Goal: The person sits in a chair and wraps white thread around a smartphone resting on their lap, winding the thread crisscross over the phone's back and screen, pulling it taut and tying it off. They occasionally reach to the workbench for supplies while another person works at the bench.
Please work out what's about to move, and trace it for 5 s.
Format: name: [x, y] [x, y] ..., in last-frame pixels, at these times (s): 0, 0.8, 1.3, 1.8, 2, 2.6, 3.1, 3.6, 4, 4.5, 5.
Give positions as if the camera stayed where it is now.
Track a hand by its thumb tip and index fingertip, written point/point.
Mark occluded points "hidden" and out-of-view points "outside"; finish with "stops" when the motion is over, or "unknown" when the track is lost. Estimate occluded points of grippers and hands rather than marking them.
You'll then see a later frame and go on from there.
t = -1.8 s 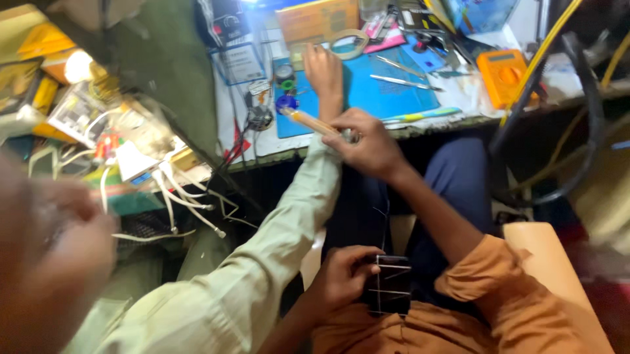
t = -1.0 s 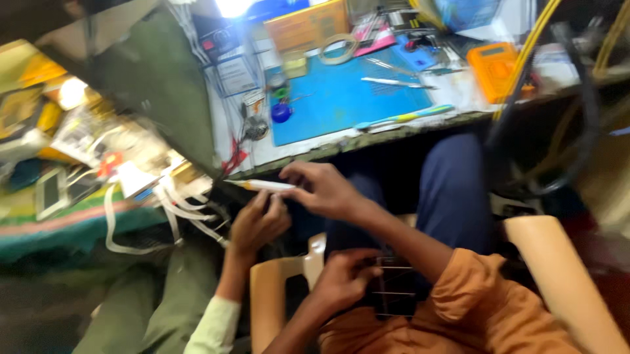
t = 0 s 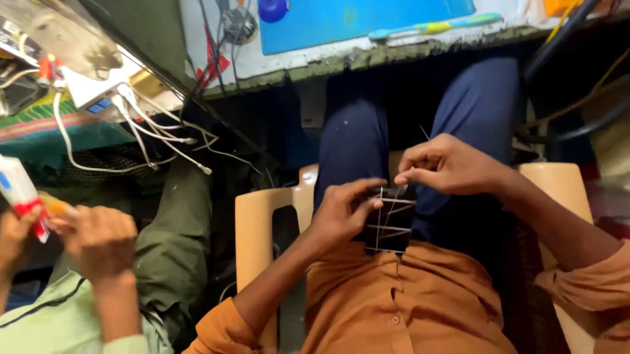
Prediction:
black smartphone: [390, 220] [335, 156] [405, 226] [406, 228] [405, 227] [400, 218] [344, 162] [335, 157] [332, 157] [352, 176] [394, 225]
white thread: [386, 218] [364, 204] [399, 219] [401, 221] [400, 218] [390, 215] [345, 171] [330, 164] [330, 165] [349, 183] [388, 215]
left hand: [376, 201]/[380, 184] [301, 144]/[305, 135] [391, 207]/[396, 186] [392, 212]/[399, 192] [392, 211]/[398, 192] [367, 202]/[375, 185] [301, 147]/[302, 136] [295, 143]/[295, 135] [293, 142]/[294, 134] [325, 159]/[322, 148] [380, 205]/[383, 187]
right hand: [404, 182]/[406, 185] [435, 254]/[447, 247] [400, 168]/[407, 170] [403, 173]/[410, 172] [405, 168]/[415, 166] [377, 193]/[373, 197] [375, 207]/[372, 207] [369, 210]/[359, 202] [371, 208]/[361, 197] [396, 219]/[377, 205] [406, 185]/[395, 177]

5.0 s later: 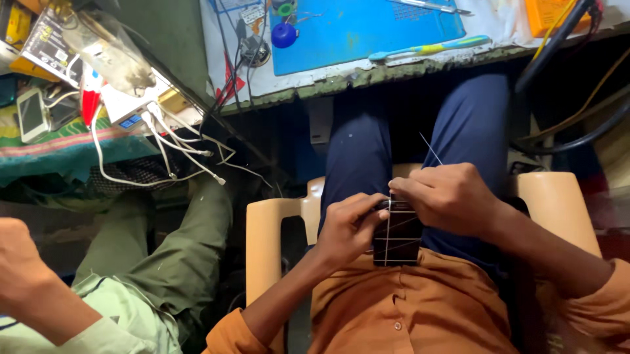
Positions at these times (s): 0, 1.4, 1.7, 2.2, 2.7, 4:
black smartphone: [398, 233] [372, 195] [337, 172] [353, 188] [380, 226] [382, 229]
white thread: [391, 222] [365, 199] [335, 180] [347, 195] [376, 216] [381, 217]
left hand: [384, 213]/[386, 196] [342, 182]/[339, 165] [304, 161]/[302, 149] [330, 172]/[327, 159] [367, 211]/[371, 192] [388, 201]/[382, 197]
right hand: [408, 194]/[397, 186] [371, 214]/[364, 218] [373, 223]/[366, 225] [392, 231]/[385, 223] [405, 193]/[399, 188] [400, 185]/[396, 176]

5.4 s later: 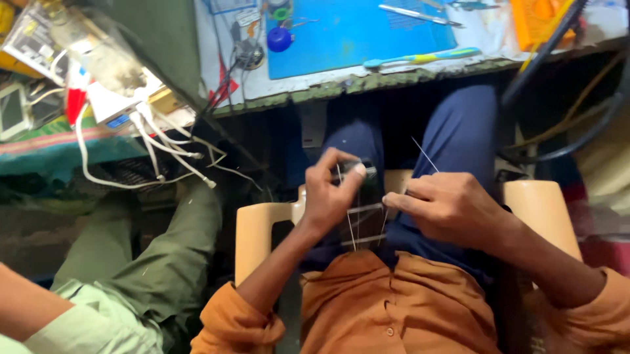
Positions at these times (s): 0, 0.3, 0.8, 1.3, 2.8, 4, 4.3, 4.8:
black smartphone: [361, 206] [372, 230] [365, 227] [365, 259] [372, 264] [350, 190] [346, 193] [386, 246]
white thread: [370, 210] [382, 226] [376, 223] [408, 208] [393, 226] [349, 194] [345, 195] [391, 244]
left hand: [359, 169]/[355, 167] [375, 195]/[372, 184] [365, 189]/[369, 176] [373, 223]/[366, 217] [387, 233]/[379, 226] [335, 144]/[332, 145] [336, 147]/[330, 148] [400, 210]/[395, 201]
right hand: [408, 207]/[392, 199] [408, 200]/[391, 194] [406, 205]/[392, 198] [469, 152]/[465, 146] [415, 220]/[409, 216] [391, 243]/[384, 234] [402, 237]/[392, 222] [427, 203]/[413, 195]

